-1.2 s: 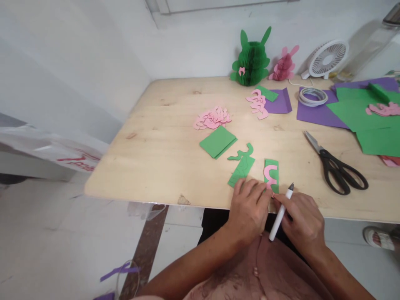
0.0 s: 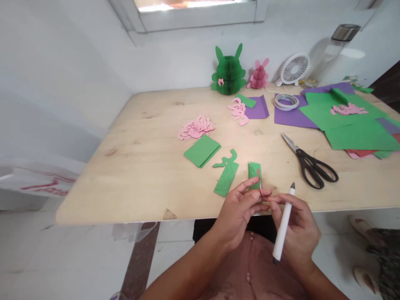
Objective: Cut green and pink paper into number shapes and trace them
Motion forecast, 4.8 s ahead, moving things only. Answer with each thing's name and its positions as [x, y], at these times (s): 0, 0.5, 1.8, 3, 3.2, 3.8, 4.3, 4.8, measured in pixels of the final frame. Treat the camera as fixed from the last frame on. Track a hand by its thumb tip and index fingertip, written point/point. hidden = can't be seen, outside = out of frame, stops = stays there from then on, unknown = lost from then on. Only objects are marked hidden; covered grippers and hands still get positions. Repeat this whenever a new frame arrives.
pink number-shaped paper cutout: [261, 185] [253, 181] [255, 181] [256, 175] [256, 175] [255, 175] [255, 179] [257, 180]
white pen: [284, 224] [285, 215] [267, 191] [260, 196] [259, 196] [259, 196] [263, 197] [270, 199]
left hand: [263, 190]/[260, 180] [261, 194]/[260, 188] [251, 199]/[256, 189] [249, 200]/[256, 192] [249, 200]/[256, 192] [249, 200]/[256, 192] [247, 200]/[256, 193] [244, 176]/[250, 173]
right hand: [271, 204]/[276, 198] [272, 199]/[275, 190] [264, 184]/[259, 174] [260, 190]/[250, 181] [260, 189]/[250, 181] [259, 190]/[249, 180] [263, 191]/[253, 180] [271, 193]/[262, 183]

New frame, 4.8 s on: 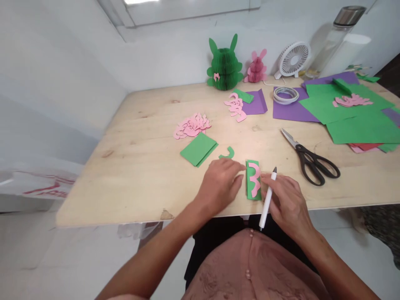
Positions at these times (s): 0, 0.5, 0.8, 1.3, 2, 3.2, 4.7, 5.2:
pink number-shaped paper cutout: [254, 179] [256, 180] [255, 181] [254, 181] [255, 181] [223, 176] stops
white pen: [268, 198] [273, 204] [273, 204] [274, 204] [278, 202] [274, 202] [264, 205] [263, 204]
left hand: [241, 175]/[247, 172] [251, 166]/[260, 169] [249, 165]/[256, 170] [251, 166]/[256, 171] [248, 166]/[254, 170] [227, 164]/[233, 169] [228, 165]/[235, 170] [228, 164]/[236, 170]
right hand: [269, 192]/[260, 182] [273, 196]/[265, 186] [273, 196]/[266, 186] [272, 196]/[268, 185] [273, 194]/[270, 182] [268, 195]/[266, 184] [264, 198]/[256, 188] [263, 198]/[257, 189]

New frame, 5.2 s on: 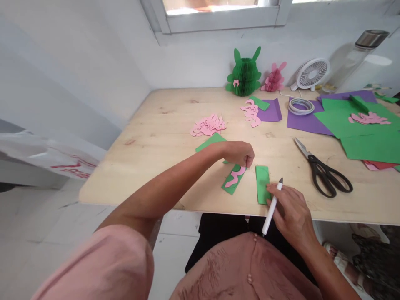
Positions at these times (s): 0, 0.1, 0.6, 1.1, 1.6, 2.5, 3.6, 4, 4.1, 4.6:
folded green paper strip: [263, 184] [263, 184] [263, 184] [263, 181] [273, 178] [258, 200] [210, 178] [209, 179] [210, 178] [214, 180]
white pen: [272, 207] [272, 207] [273, 206] [275, 206] [292, 203] [286, 217] hidden hidden hidden hidden
left hand: [241, 165]/[247, 171] [241, 163]/[247, 170] [250, 189]/[256, 183] [265, 205]/[272, 198] [272, 210]/[280, 198] [258, 195]/[255, 198] [209, 175]/[204, 179] [207, 176]/[203, 181] [207, 175]/[202, 180] [213, 175]/[208, 180]
right hand: [272, 201]/[267, 191] [271, 201]/[267, 192] [273, 200]/[268, 190] [274, 199]/[270, 188] [276, 189]/[281, 181] [263, 197]/[266, 189] [246, 172]/[243, 170] [244, 168]/[243, 168] stops

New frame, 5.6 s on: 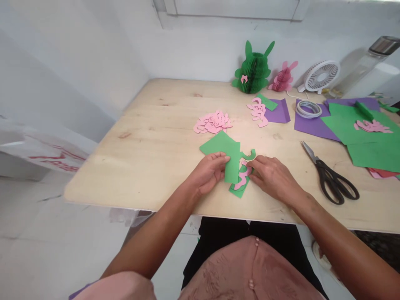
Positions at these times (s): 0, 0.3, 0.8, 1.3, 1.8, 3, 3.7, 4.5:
pink number-shaped paper cutout: [243, 175] [242, 176] [242, 177] [242, 178] [243, 176] [259, 194] [258, 197] [256, 193]
folded green paper strip: [232, 163] [226, 177] [227, 188] [228, 188] [230, 194] [238, 185] [250, 199] [255, 198]
left hand: [233, 160]/[228, 160] [227, 172]/[221, 174] [228, 182]/[223, 185] [229, 183]/[222, 186] [232, 187]/[226, 190] [240, 177]/[233, 180] [258, 184]/[261, 187] [265, 192]/[260, 190]
right hand: [251, 172]/[249, 171] [251, 168]/[250, 168] [247, 165]/[250, 166] [248, 165]/[250, 168] [249, 165]/[251, 168] [262, 175]/[262, 175] [258, 178]/[256, 182] [258, 177]/[256, 178]

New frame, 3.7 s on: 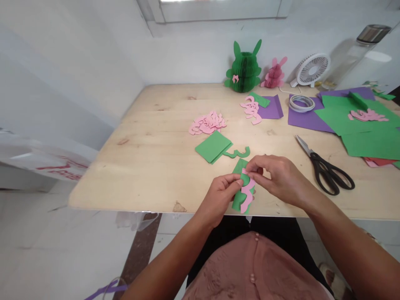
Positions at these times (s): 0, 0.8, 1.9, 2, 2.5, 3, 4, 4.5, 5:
pink number-shaped paper cutout: [248, 191] [246, 188] [252, 189] [252, 189] [252, 189] [253, 188] [258, 195] stops
folded green paper strip: [242, 194] [248, 193] [254, 191] [254, 191] [254, 190] [255, 188] [265, 193] [259, 200] [258, 198]
left hand: [249, 179]/[253, 182] [255, 187]/[252, 185] [260, 188]/[252, 193] [260, 188]/[253, 192] [261, 189]/[251, 193] [256, 187]/[250, 195] [252, 196]/[258, 196] [263, 196]/[258, 204] [262, 195]/[257, 204]
right hand: [250, 173]/[248, 177] [250, 173]/[248, 174] [256, 178]/[267, 188] [255, 178]/[267, 188] [254, 181]/[266, 187] [258, 179]/[265, 187] [270, 195]/[268, 196] [259, 184]/[269, 189] [258, 184]/[269, 188]

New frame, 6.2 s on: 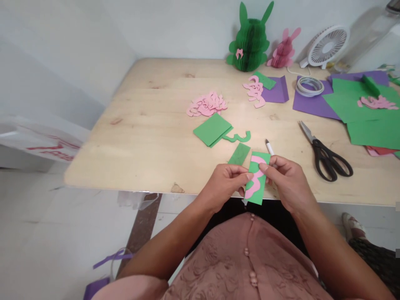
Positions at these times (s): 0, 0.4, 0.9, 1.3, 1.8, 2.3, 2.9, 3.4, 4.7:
pink number-shaped paper cutout: [255, 177] [255, 178] [256, 179] [255, 180] [256, 180] [257, 173] [253, 168] [251, 171] [249, 169]
folded green paper strip: [257, 178] [257, 179] [257, 180] [257, 180] [258, 180] [259, 173] [256, 167] [253, 171] [253, 170]
green paper strip with traced outline: [239, 156] [239, 156] [239, 156] [239, 156] [239, 156] [238, 148] [230, 143] stops
left hand: [261, 175]/[256, 185] [259, 174]/[254, 185] [260, 178]/[256, 183] [260, 168]/[256, 171] [254, 166]/[253, 168] [240, 179]/[244, 160] [241, 157]/[240, 152] [255, 153]/[248, 161] [238, 169]/[251, 164]
right hand: [258, 164]/[266, 173] [257, 167]/[266, 173] [256, 168]/[268, 176] [258, 167]/[270, 177] [259, 168]/[269, 177] [259, 163]/[268, 172] [254, 158]/[264, 166] [254, 160]/[257, 166] [258, 162]/[250, 165]

